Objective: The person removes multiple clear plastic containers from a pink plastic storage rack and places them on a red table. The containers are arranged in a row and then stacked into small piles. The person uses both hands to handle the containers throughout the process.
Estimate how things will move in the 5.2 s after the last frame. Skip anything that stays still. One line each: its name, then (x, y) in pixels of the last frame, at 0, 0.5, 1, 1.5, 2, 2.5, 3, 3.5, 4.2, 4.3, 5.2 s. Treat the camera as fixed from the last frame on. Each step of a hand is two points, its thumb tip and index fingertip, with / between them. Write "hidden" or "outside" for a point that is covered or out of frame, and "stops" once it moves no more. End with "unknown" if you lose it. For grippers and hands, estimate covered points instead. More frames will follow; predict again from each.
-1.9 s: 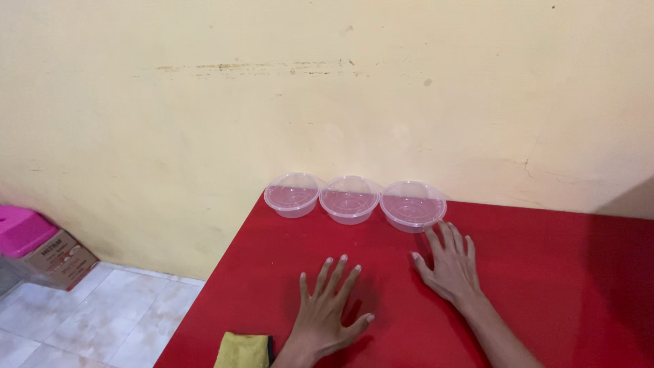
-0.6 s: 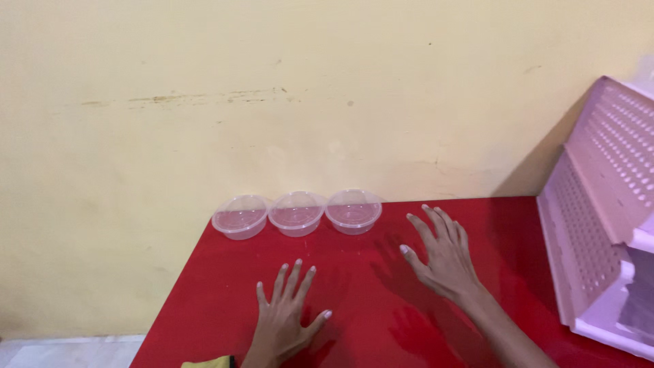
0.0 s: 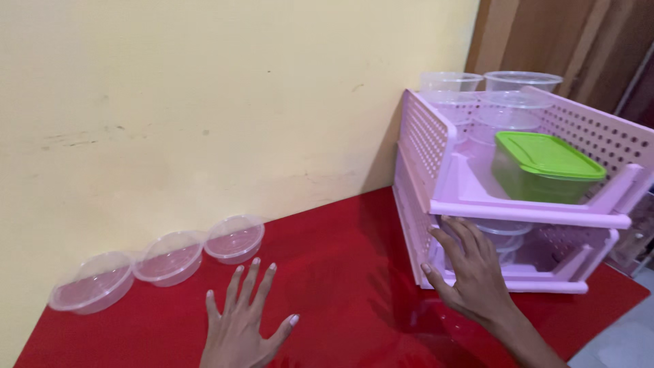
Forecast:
left hand: (295, 321)/(270, 265) (436, 301)/(416, 239) (449, 305)/(431, 245) (451, 304)/(432, 247) (452, 304)/(434, 247) (475, 244)/(490, 207) (475, 212)/(486, 182) (476, 216)/(484, 188) (476, 217)/(480, 183) stops
right hand: (426, 267)/(434, 229) (539, 271)/(561, 238) (514, 254)/(533, 225) (520, 240)/(529, 223) (515, 233)/(524, 224) (515, 235)/(524, 219) (507, 235)/(516, 227) (509, 231)/(516, 223) (503, 242)/(515, 229) (507, 241)/(518, 231) (527, 251)/(538, 230)

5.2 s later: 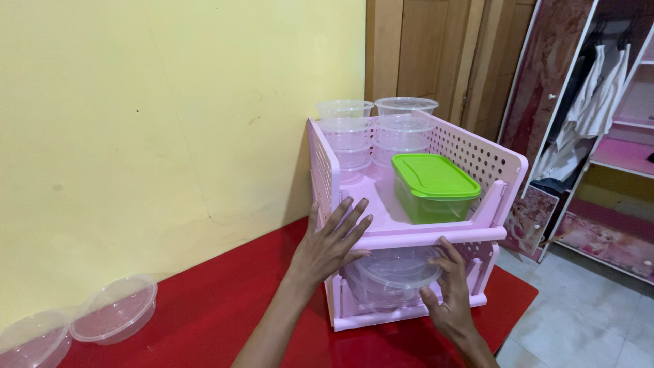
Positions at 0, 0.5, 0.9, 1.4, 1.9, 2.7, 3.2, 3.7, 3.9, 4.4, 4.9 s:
clear round lidded plastic container: (396, 269) (396, 269) (402, 274) (410, 279) (418, 283) (431, 290) (341, 335) (224, 361) (203, 359) (191, 354) (176, 359)
left hand: (369, 258)/(371, 216) (355, 253)/(363, 222) (352, 256)/(364, 226) (348, 259)/(361, 227) (377, 306)/(359, 247) (364, 311)/(360, 267) outside/(251, 320) outside outside outside outside
right hand: (419, 286)/(429, 260) (404, 301)/(433, 260) (410, 305)/(438, 267) (413, 309)/(457, 270) (418, 295)/(463, 272) (427, 326)/(480, 302) outside/(383, 344) outside/(255, 354) outside/(224, 340) outside/(211, 346) outside/(183, 365)

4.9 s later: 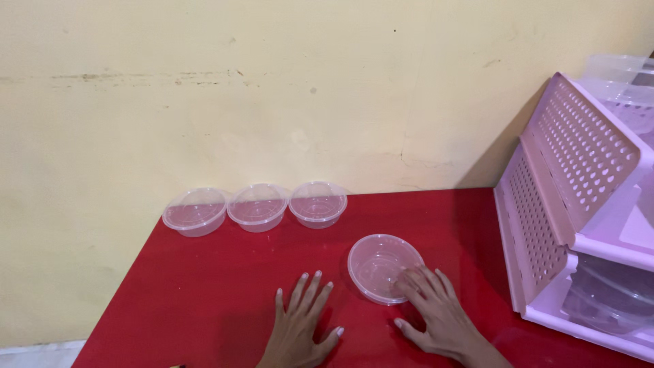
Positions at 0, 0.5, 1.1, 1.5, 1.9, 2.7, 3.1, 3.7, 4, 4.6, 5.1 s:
clear round lidded plastic container: (385, 268) (386, 230) (379, 209) (379, 205) (377, 201) stops
clear round lidded plastic container: (614, 289) (614, 289) (614, 289) (614, 289) (614, 289) (614, 289) (614, 289) (614, 289) (628, 293) (652, 307) (646, 318)
left hand: (339, 333)/(326, 281) (341, 330)/(328, 278) (339, 327)/(326, 277) (340, 325)/(325, 278) (339, 328)/(324, 281) (344, 331)/(333, 281) (413, 342)/(416, 283) (621, 342)/(633, 280) (600, 338)/(613, 278) (595, 341)/(610, 281) (578, 347)/(591, 283)
right hand: (399, 321)/(397, 277) (385, 270)/(394, 238) (369, 244)/(385, 214) (367, 238)/(383, 210) (362, 232)/(379, 206) (503, 315)/(524, 271) outside (648, 317)/outside outside outside outside

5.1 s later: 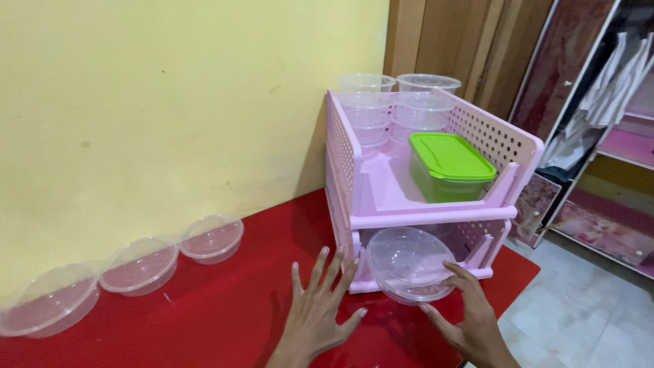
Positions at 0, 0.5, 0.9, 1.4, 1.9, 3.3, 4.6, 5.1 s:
clear round lidded plastic container: (411, 265) (319, 295) (270, 285) (283, 265) (279, 247) (270, 229) (267, 219) (267, 219)
left hand: (361, 315)/(353, 259) outside/(193, 315) outside/(126, 358) outside/(123, 361) outside/(131, 361) outside/(134, 362) outside/(149, 351) outside/(228, 327)
right hand: (427, 310)/(446, 284) (335, 347)/(351, 311) (276, 336)/(287, 286) (281, 301)/(297, 266) (274, 276)/(289, 253) (251, 273)/(264, 239) (294, 302)/(301, 261) (397, 286)/(412, 251)

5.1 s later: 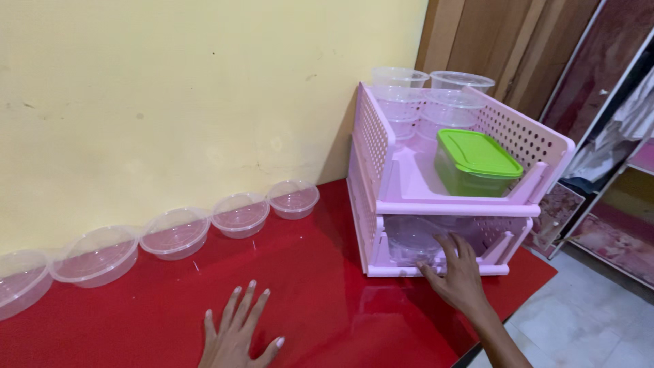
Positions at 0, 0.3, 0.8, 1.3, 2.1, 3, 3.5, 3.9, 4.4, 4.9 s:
clear round lidded plastic container: (417, 241) (417, 241) (422, 238) (436, 239) (391, 265) (242, 287) (215, 306) (163, 311) (10, 344) outside
left hand: (279, 343)/(263, 288) (338, 320)/(324, 266) (357, 311)/(343, 263) (346, 308)/(334, 259) (292, 325)/(277, 273) (211, 349)/(186, 298) (211, 354)/(206, 310) (156, 357)/(152, 319) outside/(3, 342) outside
right hand: (421, 265)/(438, 234) (423, 262)/(437, 235) (429, 257)/(436, 238) (444, 265)/(454, 246) (405, 309)/(418, 281) (262, 311)/(261, 282) (242, 328)/(234, 302) (248, 330)/(244, 282) (251, 333)/(242, 291) (253, 332)/(246, 289)

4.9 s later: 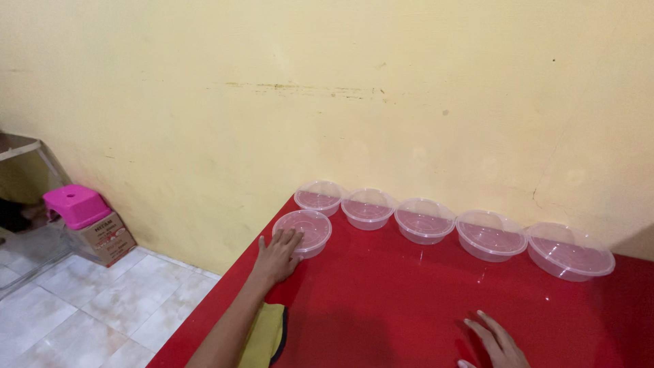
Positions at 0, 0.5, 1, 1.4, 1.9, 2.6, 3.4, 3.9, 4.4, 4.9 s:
clear round lidded plastic container: (301, 233) (298, 232) (294, 232) (295, 231) (294, 210) (313, 190) (328, 198) (328, 198) hidden hidden
left hand: (300, 258)/(300, 232) (302, 259)/(297, 229) (295, 257)/(291, 229) (298, 259)/(293, 227) (292, 236)/(291, 209) (311, 206)/(311, 184) (438, 249)/(436, 199) outside outside outside
right hand: (457, 360)/(467, 314) (457, 359)/(466, 314) (458, 362)/(467, 320) (458, 361)/(468, 318) (460, 342)/(463, 314) (459, 313)/(465, 294) outside/(531, 335) outside outside outside

